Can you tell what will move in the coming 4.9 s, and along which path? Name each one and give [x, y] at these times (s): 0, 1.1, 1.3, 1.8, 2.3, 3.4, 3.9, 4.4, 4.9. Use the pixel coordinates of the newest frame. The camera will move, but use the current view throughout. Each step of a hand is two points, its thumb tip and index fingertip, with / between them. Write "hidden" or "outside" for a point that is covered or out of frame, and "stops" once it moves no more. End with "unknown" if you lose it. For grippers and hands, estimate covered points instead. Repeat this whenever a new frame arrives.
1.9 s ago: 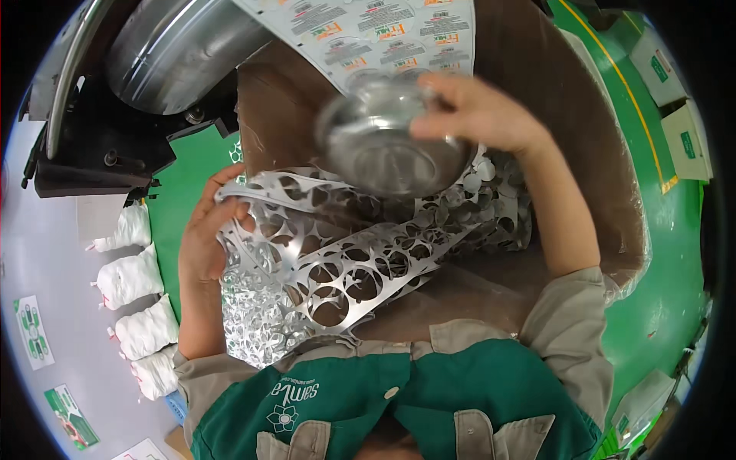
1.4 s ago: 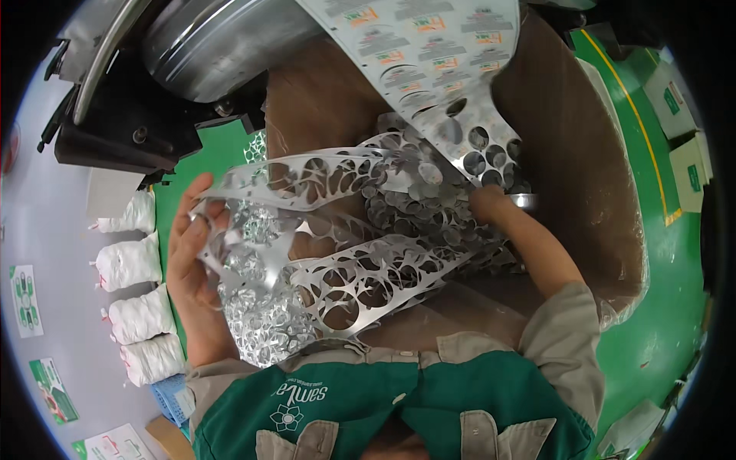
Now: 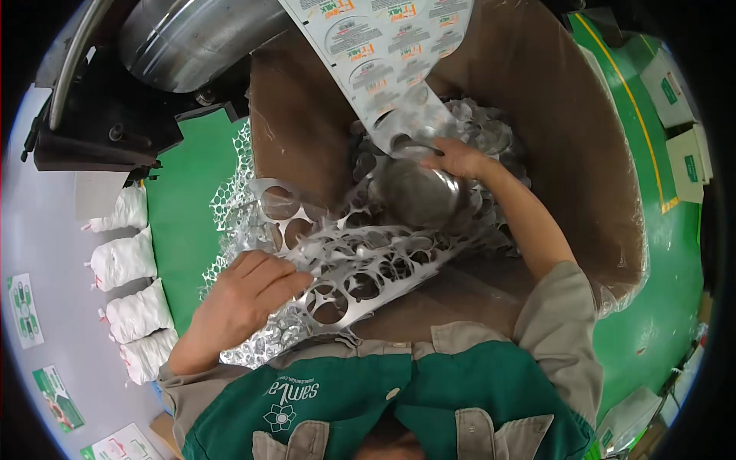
stainless steel bowl: [420, 190] [394, 197] [433, 159] [417, 153] [453, 163] [446, 178] [400, 99] [422, 180] [468, 175]
printed foil sheet with punched holes: [357, 247] [298, 184] [302, 190] [310, 193] [385, 209] [321, 176] [271, 209] [332, 243] [327, 231]
left hand: [281, 291]/[305, 275] [210, 190]/[228, 175] [142, 271]/[162, 235] [303, 232]/[283, 153] [293, 228]/[322, 212] [190, 192]/[192, 152] [225, 238]/[224, 189] [183, 301]/[191, 254] [139, 280]/[133, 268]
right hand: [427, 158]/[430, 145] [450, 167]/[444, 154] [440, 151]/[448, 130] [510, 116]/[465, 86] [463, 167]/[461, 144] [459, 158]/[456, 143] [499, 81]/[456, 62] [431, 184]/[425, 159] [465, 155]/[474, 136]

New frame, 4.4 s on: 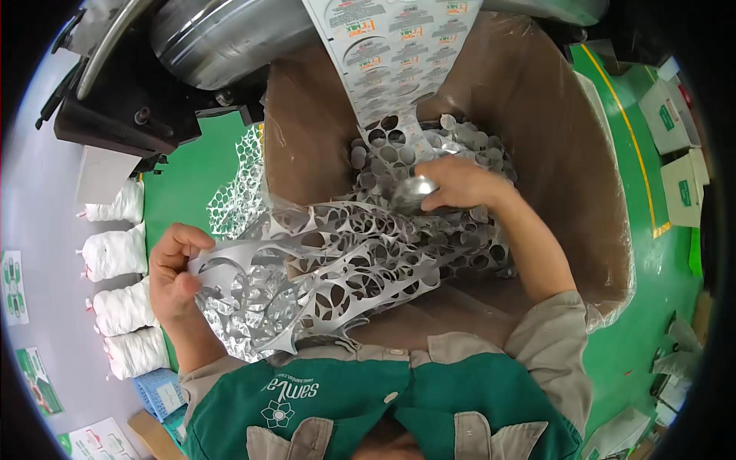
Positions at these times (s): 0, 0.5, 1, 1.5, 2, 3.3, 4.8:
stainless steel bowl: [423, 198] [465, 197] [410, 130] [513, 182] [460, 153] [468, 195] [449, 192]
printed foil sheet with punched holes: [339, 247] [328, 239] [368, 237] [359, 232] [353, 221] [326, 211] [343, 183]
left hand: [190, 289]/[198, 245] [138, 266]/[133, 254] [290, 243]/[311, 200] [242, 270]/[257, 228] [260, 295]/[258, 252] [149, 214]/[165, 183] [272, 169]/[285, 127]
right hand: [431, 202]/[427, 178] [464, 178]/[474, 160] [471, 115]/[454, 99] [484, 189]/[484, 173] [482, 153]/[494, 146] [480, 174]/[479, 159] [468, 197]/[466, 181]

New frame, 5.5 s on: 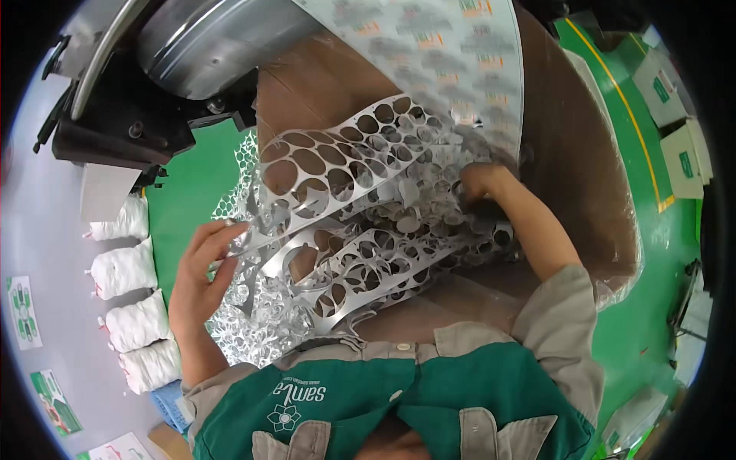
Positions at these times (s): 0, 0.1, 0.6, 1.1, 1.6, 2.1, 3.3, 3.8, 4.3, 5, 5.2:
stainless steel bowl: [477, 201] [460, 200] [499, 169] [437, 182] [463, 171] [411, 90] [436, 205] [504, 188] [447, 114] [387, 173] [390, 167]
printed foil sheet with punched holes: [345, 172] [331, 170] [297, 155] [316, 183] [331, 196] [314, 199] [364, 176] [337, 169] [327, 164] [272, 218] [306, 169]
left hand: [230, 264]/[242, 233] [234, 266]/[256, 239] [98, 332]/[91, 318] [297, 213]/[302, 164] [219, 256]/[233, 245] [264, 231]/[257, 188] [323, 230]/[344, 183] [208, 184]/[215, 165] [329, 208]/[326, 203] [94, 323]/[71, 300] [89, 308]/[85, 296]
right hand: [467, 194]/[468, 185] [447, 192]/[446, 171] [471, 174]/[470, 159] [443, 187]/[442, 170] [453, 162]/[462, 147] [469, 75]/[453, 52] [441, 216]/[434, 185] [483, 181]/[489, 173] [482, 111]/[477, 112] [426, 144]/[415, 132] [490, 174]/[496, 161]

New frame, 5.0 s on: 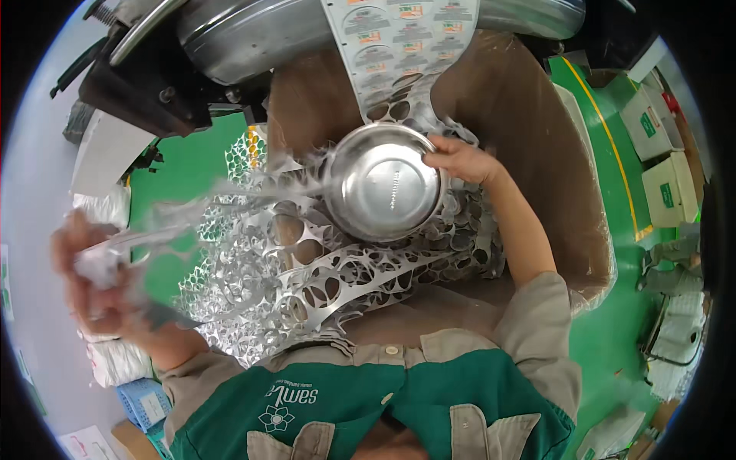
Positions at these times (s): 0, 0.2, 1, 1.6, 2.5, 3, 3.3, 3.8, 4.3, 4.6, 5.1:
stainless steel bowl: [384, 183] [388, 177] [410, 148] [391, 199] [447, 95] [448, 170] [385, 177] [453, 184] [548, 161] [437, 200] [404, 160]
printed foil sheet with punched holes: [287, 201] [307, 170] [323, 194] [294, 184] [340, 190] [359, 177] [298, 189] [358, 204] [322, 178] [323, 187] [283, 165]
left hand: [85, 279]/[65, 249] [71, 273]/[68, 261] [255, 168]/[273, 139] [248, 141]/[265, 132] [313, 197]/[323, 160] [301, 172]/[319, 151] [195, 166]/[206, 136] [301, 211]/[311, 167] [241, 132]/[259, 109] [248, 157]/[270, 136] [94, 193]/[142, 136]
right hand: [425, 160]/[414, 148] [476, 197]/[483, 186] [476, 130]/[444, 123] [458, 165]/[424, 140] [493, 123]/[470, 103] [449, 167]/[455, 148] [442, 146]/[422, 143] [446, 182]/[454, 160] [527, 130]/[488, 102] [440, 202]/[447, 185] [454, 139]/[438, 129]

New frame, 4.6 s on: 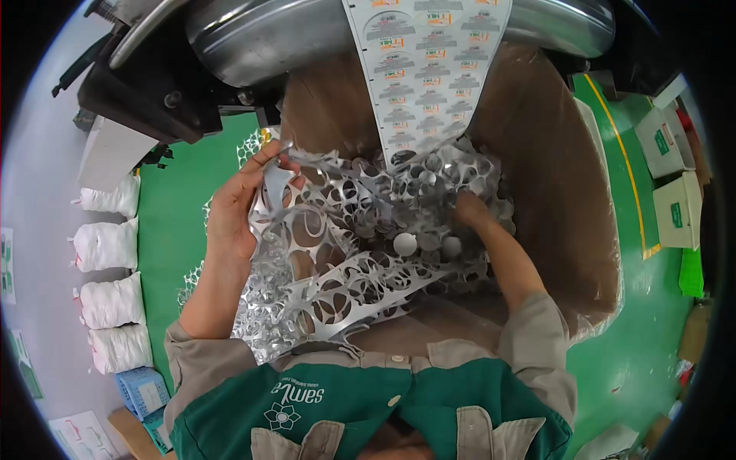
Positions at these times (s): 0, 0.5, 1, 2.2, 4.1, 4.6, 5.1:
stainless steel bowl: [449, 209] [418, 171] [482, 208] [453, 110] [432, 161] [494, 204] [439, 200]
printed foil sheet with punched holes: [333, 201] [291, 182] [363, 196] [404, 235] [346, 209] [348, 226] [320, 224]
left hand: [255, 168]/[279, 144] [93, 207]/[141, 147] [326, 241]/[345, 165] [334, 217]/[346, 176] [302, 182]/[312, 150] [223, 242]/[244, 212] [73, 306]/[55, 253]
right hand: [452, 212]/[459, 195] [471, 152]/[454, 139] [485, 211]/[491, 195] [504, 123]/[489, 116] [469, 166]/[457, 140] [462, 210]/[464, 193] [443, 199]/[451, 176]

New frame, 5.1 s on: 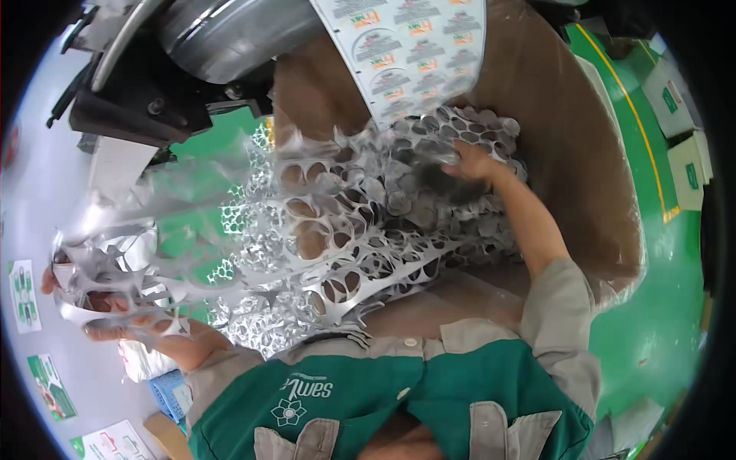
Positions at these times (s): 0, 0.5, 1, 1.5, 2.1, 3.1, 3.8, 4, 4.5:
stainless steel bowl: [446, 170] [507, 192] [489, 127] [468, 185] [462, 167] [461, 185] [473, 192] [455, 182] [457, 178]
printed foil sheet with punched holes: [311, 201] [325, 188] [329, 198] [381, 202] [378, 246] [393, 266] [377, 257] [386, 271] [372, 242]
left hand: [88, 313]/[68, 267] [227, 210]/[198, 161] [245, 215]/[248, 186] [305, 260]/[310, 237] [265, 304]/[273, 280] [313, 314]/[341, 308] [272, 307]/[281, 295] [288, 310]/[299, 300] [244, 289]/[237, 275]
right hand: [450, 169]/[455, 145] [489, 196]/[489, 182] [526, 98]/[481, 73] [477, 191]/[477, 174] [457, 176]/[466, 157] [441, 179]/[452, 167] [460, 187]/[462, 166] [455, 186]/[456, 166] [446, 187]/[452, 168]

